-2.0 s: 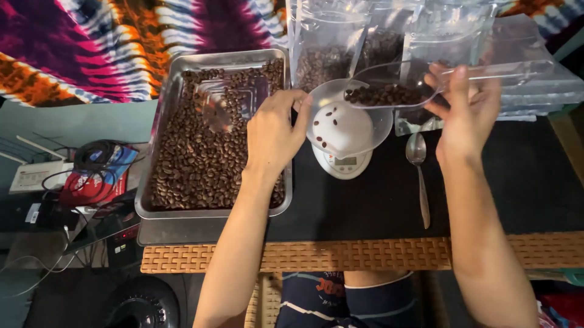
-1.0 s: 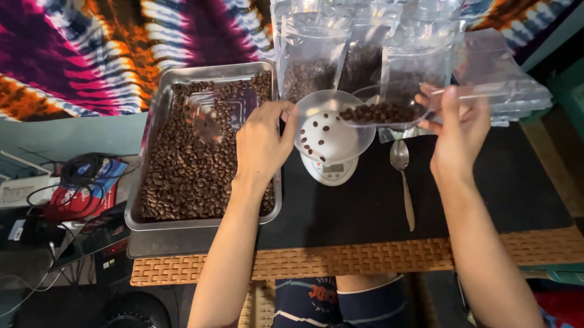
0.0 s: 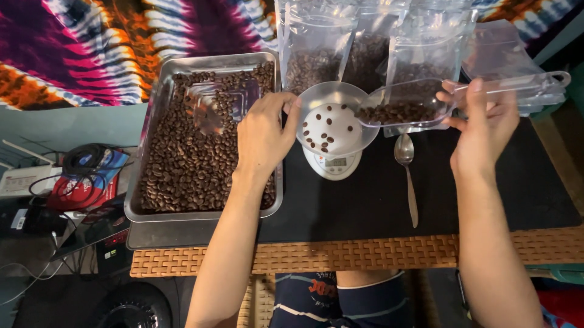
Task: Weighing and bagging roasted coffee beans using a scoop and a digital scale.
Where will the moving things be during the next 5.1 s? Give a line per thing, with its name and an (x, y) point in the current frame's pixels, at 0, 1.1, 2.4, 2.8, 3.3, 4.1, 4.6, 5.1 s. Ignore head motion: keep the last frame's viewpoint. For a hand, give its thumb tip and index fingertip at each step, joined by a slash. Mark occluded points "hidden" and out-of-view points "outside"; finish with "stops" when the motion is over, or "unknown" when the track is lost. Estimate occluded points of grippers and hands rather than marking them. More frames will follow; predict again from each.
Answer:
clear plastic scoop: (436, 99) (441, 100) (397, 97) (407, 97) (391, 100) (415, 97) (416, 98) (431, 96)
right hand: (476, 78)/(479, 70) (482, 80)/(482, 75) (421, 87)/(434, 88) (428, 84)/(440, 86) (418, 88)/(427, 90) (448, 86)/(469, 66) (445, 85)/(464, 69) (455, 88)/(467, 85)

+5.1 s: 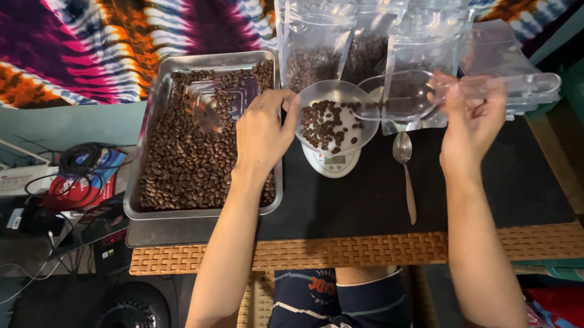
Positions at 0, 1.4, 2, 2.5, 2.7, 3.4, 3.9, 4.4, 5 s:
clear plastic scoop: (429, 94) (157, 141) (229, 118) (232, 83) (234, 109) (239, 134) (214, 104) (177, 96) (377, 85)
left hand: (295, 100)/(296, 102) (85, 114)/(100, 112) (176, 118)/(180, 115) (219, 154)/(217, 152) (227, 168)/(222, 163) (199, 128)/(199, 135) (159, 156)/(131, 106) (175, 130)/(119, 94) (318, 134)/(271, 49)
right hand: (452, 86)/(464, 83) (180, 163)/(151, 167) (232, 137)/(225, 119) (227, 55)/(227, 40) (224, 82)/(222, 75) (219, 96)/(232, 91) (221, 61)/(221, 71) (196, 52)/(201, 66) (373, 101)/(378, 57)

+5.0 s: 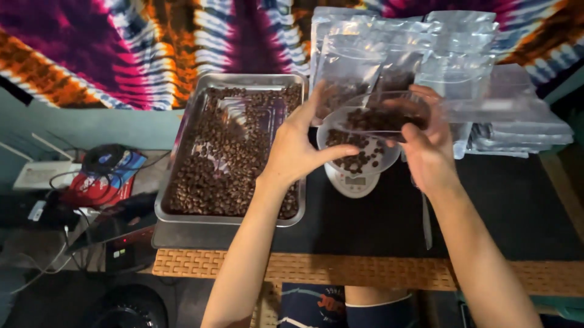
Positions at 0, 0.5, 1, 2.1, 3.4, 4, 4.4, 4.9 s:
clear plastic scoop: (411, 115) (440, 126) (442, 127) (448, 130) (444, 133) (425, 121) (443, 124) (464, 128)
left hand: (356, 154)/(320, 76) (342, 133)/(322, 96) (340, 132)/(325, 106) (337, 130)/(328, 111) stops
right hand: (408, 129)/(413, 91) (425, 133)/(437, 103) (424, 134)/(442, 105) (437, 136)/(444, 107) (427, 145)/(433, 112) (400, 128)/(424, 101) (419, 128)/(448, 103) (438, 134)/(461, 110)

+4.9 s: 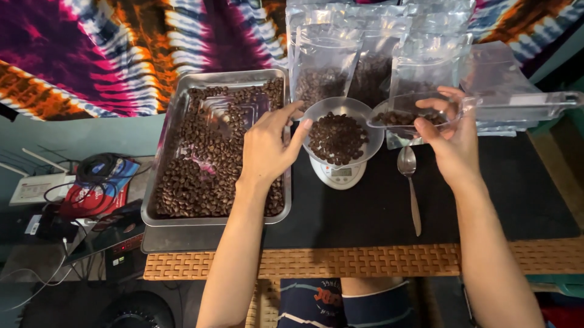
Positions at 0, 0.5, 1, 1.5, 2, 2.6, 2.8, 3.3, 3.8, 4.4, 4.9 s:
clear plastic scoop: (443, 111) (451, 120) (411, 112) (418, 98) (444, 106) (427, 98) (415, 91) (370, 104) (248, 169) (233, 103) (194, 126)
left hand: (307, 123)/(301, 102) (308, 123)/(302, 103) (309, 122)/(301, 104) (309, 122)/(300, 104) (308, 121)/(302, 105) (309, 122)/(303, 107) (305, 124)/(301, 106) (268, 145)/(263, 126) (203, 171)/(201, 159) (190, 174)/(200, 160) (205, 136)/(162, 92)
right hand: (417, 119)/(438, 93) (421, 132)/(441, 103) (386, 127)/(403, 94) (389, 111)/(415, 83) (412, 124)/(434, 91) (386, 131)/(417, 81) (384, 128)/(404, 78) (367, 133)/(363, 85) (255, 199)/(233, 163) (234, 117)/(232, 92) (222, 143)/(202, 120)

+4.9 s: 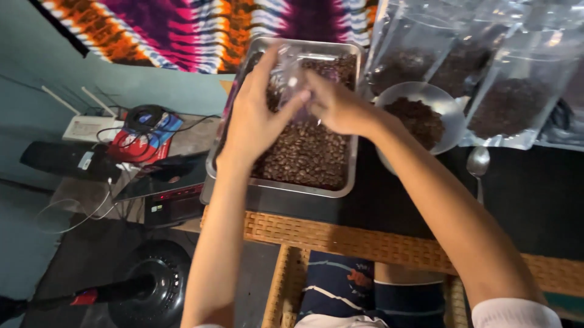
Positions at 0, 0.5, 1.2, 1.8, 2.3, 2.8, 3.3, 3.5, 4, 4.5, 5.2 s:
clear plastic scoop: (292, 84) (305, 91) (274, 116) (256, 133) (273, 142) (279, 140) (273, 149) (279, 153) (284, 141) (280, 129) (374, 84)
metal spoon: (479, 180) (479, 180) (432, 183) (344, 141) (331, 167) (339, 137) (339, 167) (335, 170) (355, 158) (441, 132) (486, 112)
left hand: (310, 95)/(280, 42) (305, 72)/(290, 63) (263, 84)/(249, 89) (253, 94)/(234, 104) (265, 112)/(246, 122) (256, 115)/(243, 120) (255, 120)/(240, 124) (260, 122)/(245, 129) (251, 118)/(243, 125) (237, 113)/(232, 120) (346, 56)/(331, 63)
right hand: (308, 107)/(291, 81) (470, 191)/(493, 179) (447, 227)/(432, 208) (340, 155)/(335, 145) (332, 186)/(323, 178) (347, 157)/(334, 143) (342, 181)/(335, 180) (336, 187)/(328, 184) (369, 174)/(353, 170) (479, 146)/(461, 136) (537, 114)/(512, 114)

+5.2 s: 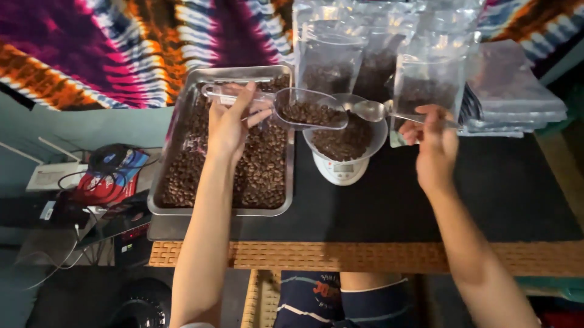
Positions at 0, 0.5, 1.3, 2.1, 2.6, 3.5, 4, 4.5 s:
clear plastic scoop: (287, 104) (298, 105) (288, 103) (294, 107) (283, 104) (286, 97) (246, 88) (250, 103)
metal spoon: (398, 115) (399, 115) (399, 117) (357, 123) (369, 119) (398, 111) (422, 123) (418, 174)
left hand: (252, 83)/(244, 90) (261, 75)/(257, 86) (255, 79)/(244, 85) (269, 84)/(255, 89) (249, 81)/(238, 84) (296, 99)/(278, 87) (225, 90)/(199, 75) (200, 115)/(196, 106)
right hand: (435, 113)/(419, 114) (436, 117)/(417, 120) (431, 119)/(419, 118) (388, 128)/(371, 129) (399, 123)/(382, 126) (434, 113)/(416, 114) (468, 129)/(448, 131) (441, 194)/(424, 183)

